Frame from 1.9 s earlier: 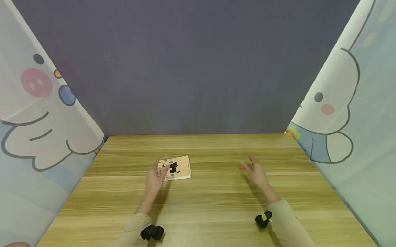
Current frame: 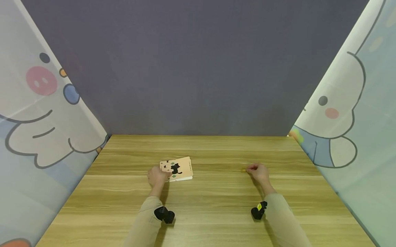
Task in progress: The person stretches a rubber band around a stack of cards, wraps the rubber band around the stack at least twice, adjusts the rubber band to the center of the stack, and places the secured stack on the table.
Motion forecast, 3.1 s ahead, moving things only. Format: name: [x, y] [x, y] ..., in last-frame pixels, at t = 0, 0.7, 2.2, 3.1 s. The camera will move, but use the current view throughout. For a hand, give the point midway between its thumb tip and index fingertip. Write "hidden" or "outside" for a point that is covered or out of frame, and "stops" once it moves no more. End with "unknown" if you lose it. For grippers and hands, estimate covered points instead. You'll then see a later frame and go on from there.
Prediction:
cream card stack with black cat design: [176, 169] [176, 169] [186, 172] [195, 176]
left hand: [164, 177] [165, 177] [169, 176] [178, 179]

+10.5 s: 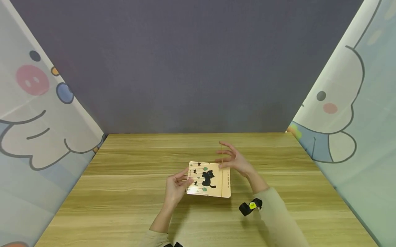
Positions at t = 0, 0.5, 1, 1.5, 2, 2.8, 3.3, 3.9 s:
cream card stack with black cat design: [209, 179] [211, 183] [211, 185] [212, 190] [211, 190] [207, 182] [205, 178] [201, 175]
yellow rubber band: [222, 170] [224, 171] [227, 177] [230, 186] [229, 185] [221, 180] [219, 175] [217, 173]
left hand: [190, 178] [192, 180] [192, 181] [193, 184] [192, 184] [187, 180] [184, 178] [180, 178]
right hand: [219, 155] [224, 144] [222, 145] [228, 160] [230, 166] [222, 173] [219, 175] [216, 178]

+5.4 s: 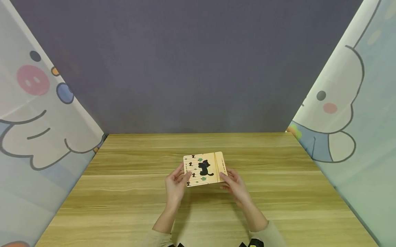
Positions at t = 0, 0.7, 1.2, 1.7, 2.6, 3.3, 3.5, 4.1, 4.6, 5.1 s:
right hand: [221, 174] [220, 182] [213, 184] [211, 184] [210, 186] [219, 185] [223, 177] [221, 159] [219, 160] [217, 161]

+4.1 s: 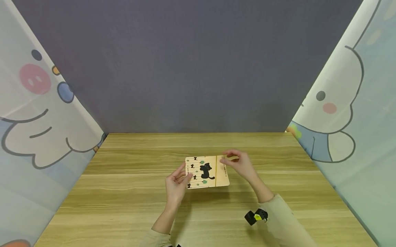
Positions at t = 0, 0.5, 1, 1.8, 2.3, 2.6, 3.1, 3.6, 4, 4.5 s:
cream card stack with black cat design: [207, 172] [207, 172] [208, 172] [210, 173] [212, 173] [210, 172] [211, 174] [214, 176] [213, 175] [210, 173]
left hand: [187, 171] [187, 172] [188, 172] [191, 172] [192, 172] [191, 172] [192, 173] [195, 175] [194, 173] [191, 172]
right hand: [222, 159] [220, 160] [217, 160] [219, 159] [215, 159] [218, 158] [216, 160] [213, 163] [215, 158] [223, 153]

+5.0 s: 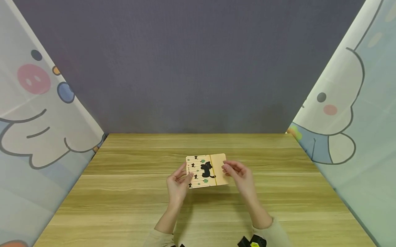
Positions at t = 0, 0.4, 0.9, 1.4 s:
right hand: [226, 168] [222, 186] [216, 194] [217, 190]

